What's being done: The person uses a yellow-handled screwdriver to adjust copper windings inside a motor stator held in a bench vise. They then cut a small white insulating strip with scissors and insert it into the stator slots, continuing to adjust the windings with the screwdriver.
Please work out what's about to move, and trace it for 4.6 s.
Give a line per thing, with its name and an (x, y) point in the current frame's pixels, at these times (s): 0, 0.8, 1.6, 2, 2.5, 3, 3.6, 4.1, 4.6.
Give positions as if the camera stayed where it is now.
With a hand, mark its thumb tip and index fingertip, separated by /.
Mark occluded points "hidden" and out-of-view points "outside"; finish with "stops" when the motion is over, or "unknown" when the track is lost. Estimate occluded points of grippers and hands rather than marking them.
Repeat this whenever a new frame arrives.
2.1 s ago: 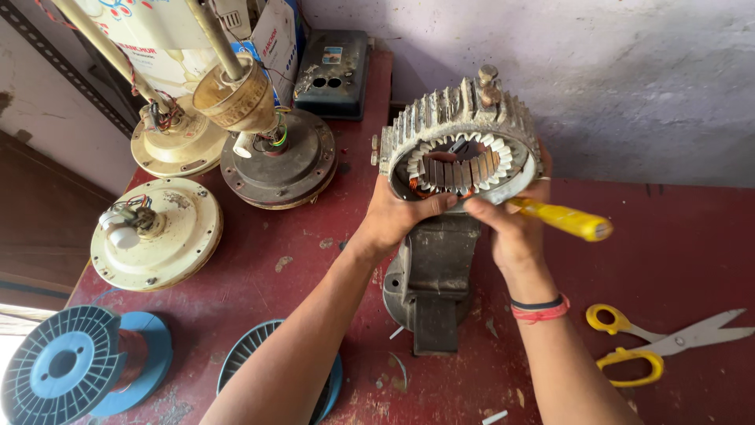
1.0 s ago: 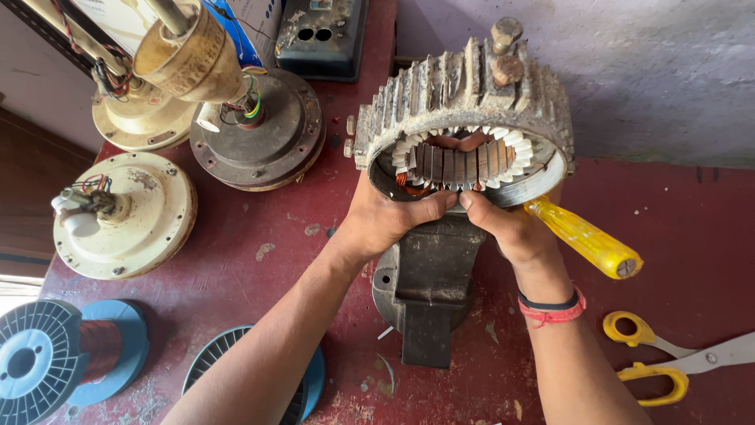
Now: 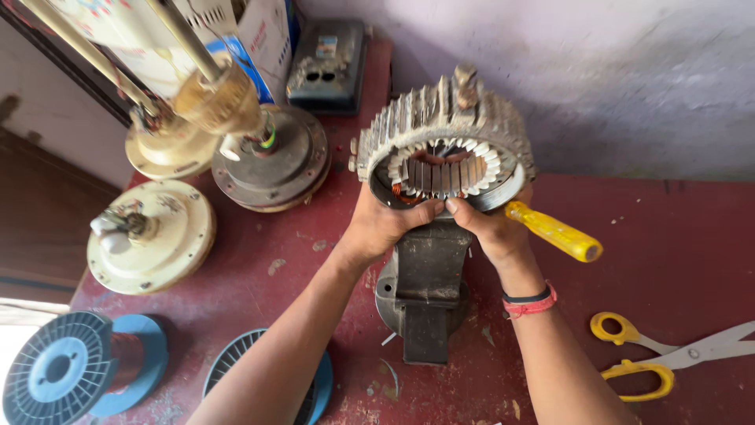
yellow-handled screwdriver: (540, 224) (533, 209) (454, 287) (423, 238) (415, 229) (598, 254) (562, 259) (528, 248) (483, 302)
left hand: (441, 207)/(431, 157) (437, 200)/(436, 174) (409, 197)/(420, 163) (409, 193)/(413, 177) (427, 201)/(426, 159) (427, 202)/(419, 170) (428, 209)/(426, 170) (428, 211)/(429, 185) (429, 200)/(427, 168)
right hand: (451, 199)/(461, 163) (449, 201)/(460, 167) (449, 242)/(466, 227) (426, 211)/(437, 205) (431, 212)/(438, 205) (506, 227)/(475, 215) (466, 230)/(468, 217) (452, 223)/(448, 210) (436, 263)/(436, 245)

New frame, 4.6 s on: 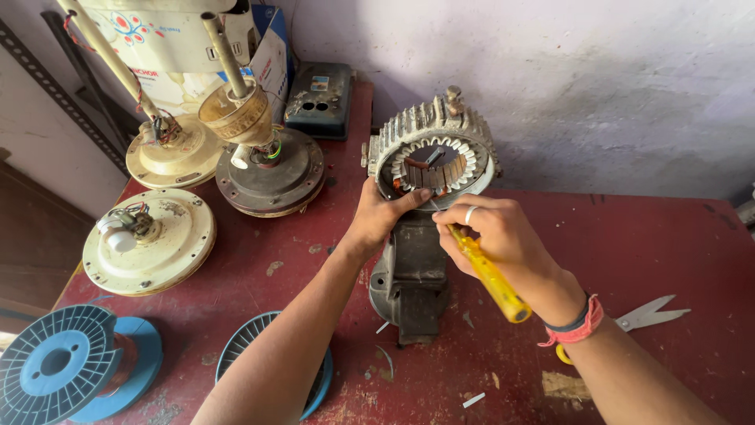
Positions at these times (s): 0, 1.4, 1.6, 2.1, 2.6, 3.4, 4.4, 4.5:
yellow-handled screwdriver: (479, 260) (452, 134) (443, 145) (497, 218) (483, 123) (418, 132) (540, 210) (550, 217)
right hand: (441, 234)/(441, 219) (430, 174)/(453, 184) (427, 183)/(445, 187) (443, 205)/(448, 201) (448, 166)/(453, 165) (425, 173)/(442, 177) (477, 201)/(478, 195) (482, 206)/(483, 201)

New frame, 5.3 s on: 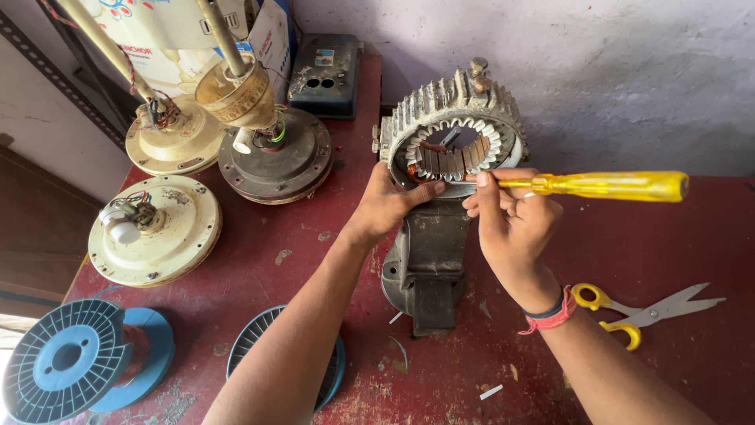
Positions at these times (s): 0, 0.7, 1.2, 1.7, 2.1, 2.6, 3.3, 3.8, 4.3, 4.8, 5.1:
yellow-handled screwdriver: hidden hidden hidden (623, 35) (587, 71) (686, 38) outside outside hidden (585, 259) (571, 272)
dark metal bench vise: (429, 267) (429, 267) (429, 267) (429, 267) (429, 267) (429, 267) (438, 261) (440, 265) (421, 253) stops
left hand: (443, 189)/(440, 156) (446, 181)/(441, 155) (451, 180)/(446, 156) (455, 181)/(448, 147) (455, 184)/(446, 147) (452, 182)/(442, 151) (468, 223)/(433, 157) (475, 242)/(392, 177) (452, 253)/(423, 163) (463, 261)/(398, 165) (452, 247)/(402, 170)
right hand: (480, 178)/(487, 179) (528, 193)/(528, 191) (507, 180)/(534, 127) (463, 178)/(473, 140) (462, 178)/(468, 145) (461, 179)/(469, 142) (498, 173)/(470, 150) (487, 167)/(469, 169) (513, 196)/(495, 174) (524, 261)/(534, 266) (504, 214)/(518, 207)

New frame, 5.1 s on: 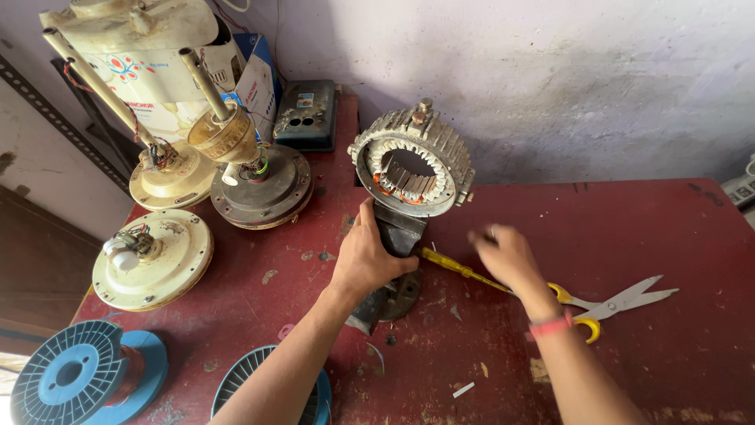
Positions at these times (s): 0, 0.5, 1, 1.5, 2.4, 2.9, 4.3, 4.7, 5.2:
ribbed motor stator: (413, 163) (412, 164) (433, 177) (413, 186) stops
dark metal bench vise: (394, 267) (393, 266) (389, 234) (414, 255) stops
left hand: (414, 263)/(366, 197) (412, 265)/(366, 196) (390, 259)/(367, 179) (385, 232)/(377, 219) (373, 254)/(385, 262) (396, 286)/(377, 230) (385, 271)/(384, 236) (390, 272)/(386, 256) (391, 274)/(387, 263)
right hand: (468, 231)/(482, 224) (447, 178)/(451, 175) (495, 202)/(497, 210) (379, 284)/(403, 298) (382, 295)/(399, 294) (411, 278)/(456, 222) (358, 267)/(356, 268) (374, 265)/(383, 288) (386, 262)/(397, 287)

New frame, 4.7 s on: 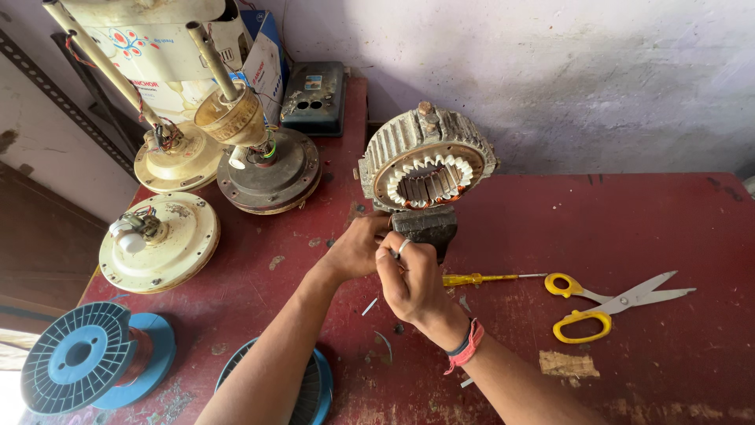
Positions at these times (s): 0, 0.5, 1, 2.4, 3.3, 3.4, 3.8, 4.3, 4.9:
thin copper wire strand: hidden hidden (393, 245) (395, 241) (412, 239) (415, 228) (432, 196) (430, 197) (424, 179)
left hand: (398, 257)/(394, 241) (399, 259)/(394, 248) (398, 259)/(401, 230) (406, 236)/(391, 237) (404, 237)/(393, 234) (391, 238)/(390, 229) (337, 145)/(364, 145) (353, 121)/(405, 146) (359, 122)/(409, 149)
right hand: (384, 247)/(393, 271) (396, 245)/(406, 271) (398, 259)/(397, 249) (368, 275)/(382, 276) (425, 245)/(421, 235) (432, 230)/(428, 218) (438, 202)/(434, 182) (436, 197)/(437, 194) (428, 181)/(435, 178)

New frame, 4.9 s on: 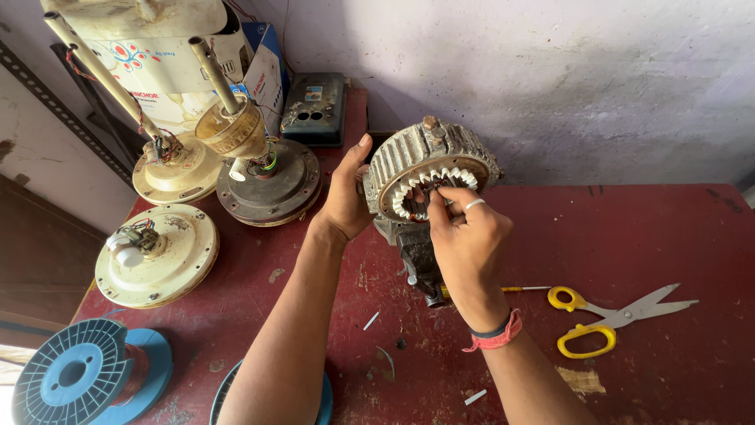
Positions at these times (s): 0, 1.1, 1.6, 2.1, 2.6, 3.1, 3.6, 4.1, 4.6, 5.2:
thin copper wire strand: (429, 192) (410, 203) (408, 213) (411, 215) (432, 224) stops
left hand: (363, 135)/(413, 162) (367, 144)/(400, 156) (355, 138)/(402, 171) (349, 139)/(400, 171) (351, 139)/(402, 169) (351, 141)/(403, 172) (352, 144)/(402, 171) (351, 143)/(403, 171) (345, 133)/(403, 147) (371, 126)/(412, 141)
right hand: (434, 195)/(440, 192) (410, 208)/(407, 210) (407, 217)/(410, 215) (410, 218)/(412, 215) (460, 188)/(532, 159) (448, 179)/(494, 147) (442, 181)/(499, 151) (447, 176)/(494, 152) (468, 225)/(512, 185) (458, 206)/(476, 182)

